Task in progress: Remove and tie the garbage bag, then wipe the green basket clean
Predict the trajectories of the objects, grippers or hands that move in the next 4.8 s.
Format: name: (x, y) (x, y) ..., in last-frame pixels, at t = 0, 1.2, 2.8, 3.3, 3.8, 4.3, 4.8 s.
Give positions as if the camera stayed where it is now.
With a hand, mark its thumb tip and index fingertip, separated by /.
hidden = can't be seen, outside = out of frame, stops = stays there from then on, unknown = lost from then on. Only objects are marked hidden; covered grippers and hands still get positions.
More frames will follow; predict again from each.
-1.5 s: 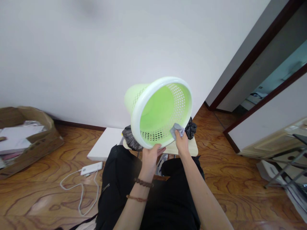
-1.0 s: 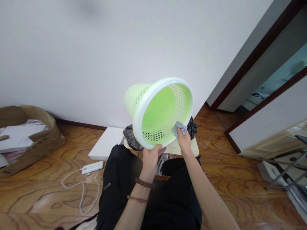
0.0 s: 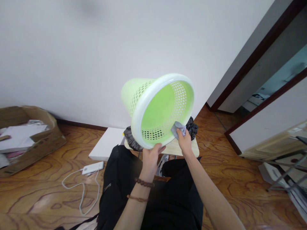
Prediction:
green plastic waste basket: (158, 109) (156, 106) hidden (161, 109) (159, 109) (158, 109) (148, 111)
gray wiping cloth: (178, 128) (168, 136) (169, 136) (181, 129) (172, 135) (171, 137) (175, 128)
right hand: (179, 130)/(179, 127) (168, 138)/(168, 134) (164, 136)/(166, 134) (178, 129)/(179, 129) (169, 135)/(169, 133) (169, 136)/(168, 135) (173, 128)/(173, 126)

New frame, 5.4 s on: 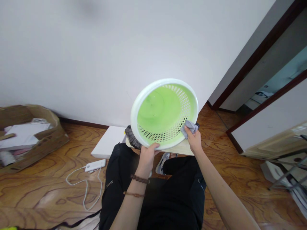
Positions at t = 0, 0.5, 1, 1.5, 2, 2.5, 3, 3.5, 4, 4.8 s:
green plastic waste basket: (164, 113) (163, 112) (162, 111) (160, 110) (165, 120) (167, 117) (162, 120) (163, 122) (164, 116) (168, 105)
gray wiping cloth: (189, 128) (174, 136) (174, 137) (185, 125) (193, 122) (196, 122) (192, 122) (192, 124) (193, 124) (188, 127)
right hand: (186, 127)/(186, 124) (172, 136)/(171, 134) (173, 135)/(171, 134) (183, 124)/(184, 122) (191, 123)/(192, 123) (193, 122)/(193, 121) (190, 122)/(190, 124) (190, 124)/(190, 125) (192, 124)/(192, 123) (186, 126)/(186, 124)

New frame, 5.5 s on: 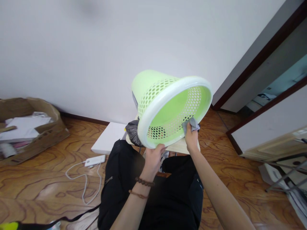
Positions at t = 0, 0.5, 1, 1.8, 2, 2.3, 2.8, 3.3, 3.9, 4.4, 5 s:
green plastic waste basket: (170, 106) (168, 105) (169, 103) (172, 107) (168, 106) (169, 107) (169, 108) (168, 120) (167, 115) (165, 112) (163, 113)
gray wiping cloth: (190, 125) (188, 125) (185, 126) (186, 129) (174, 134) (188, 126) (186, 126) (196, 120) (186, 127) (182, 125) (176, 126)
left hand: (165, 144)/(156, 133) (162, 142)/(154, 131) (162, 142)/(154, 131) (162, 144)/(155, 133) (160, 143)/(152, 131) (161, 142)/(154, 131) (161, 143)/(154, 132) (151, 142)/(149, 135) (157, 143)/(152, 134) (157, 141)/(148, 132) (157, 141)/(147, 130)
right hand: (187, 124)/(189, 123) (186, 125)/(187, 123) (184, 126)/(185, 123) (182, 129)/(185, 126) (174, 133)/(176, 129) (186, 125)/(186, 125) (184, 127)/(184, 126) (195, 122)/(196, 121) (183, 128)/(199, 123) (184, 127)/(202, 115) (174, 135)/(174, 126)

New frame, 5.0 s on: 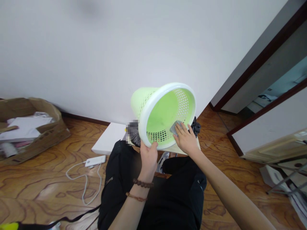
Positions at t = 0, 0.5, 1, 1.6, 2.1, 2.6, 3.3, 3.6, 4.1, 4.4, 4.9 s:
green plastic waste basket: (164, 114) (166, 116) (165, 115) (166, 115) (171, 115) (166, 116) (170, 115) (168, 115) stops
gray wiping cloth: (176, 127) (175, 129) (175, 128) (171, 129) (176, 127) (175, 127) (173, 129) (174, 128) (172, 130) stops
right hand: (175, 135)/(174, 126) (174, 136)/(171, 132) (178, 131)/(179, 123) (171, 133)/(170, 132) (178, 131)/(175, 129) (177, 132)/(173, 128) (169, 133)/(173, 128) (170, 134)/(176, 128) (175, 134)/(175, 133) (170, 136)/(174, 134) (180, 132)/(175, 131)

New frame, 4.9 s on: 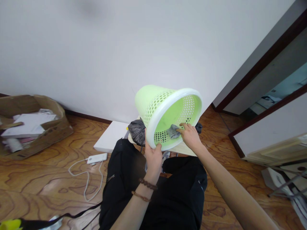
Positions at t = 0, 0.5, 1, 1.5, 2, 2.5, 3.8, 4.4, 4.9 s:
gray wiping cloth: (174, 132) (172, 135) (172, 135) (173, 135) (173, 134) (174, 134) (175, 138) (174, 135) (179, 128)
right hand: (182, 132)/(176, 131) (180, 135)/(175, 133) (180, 137)/(175, 135) (180, 137)/(175, 133) (180, 134)/(178, 133) (181, 134)/(180, 133) (177, 139)/(179, 136) (173, 141)/(173, 139) (180, 132)/(177, 127)

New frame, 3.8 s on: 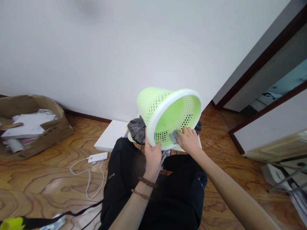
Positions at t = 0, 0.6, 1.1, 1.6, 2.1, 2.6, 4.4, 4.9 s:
gray wiping cloth: (175, 136) (173, 133) (179, 126) (165, 135) (171, 131) (169, 135) (180, 125) (175, 127)
right hand: (177, 137)/(178, 134) (173, 139)/(173, 137) (179, 130)/(177, 125) (167, 138)/(164, 134) (174, 133)/(172, 131) (171, 135)/(171, 134) (183, 128)/(181, 125) (180, 130)/(175, 125)

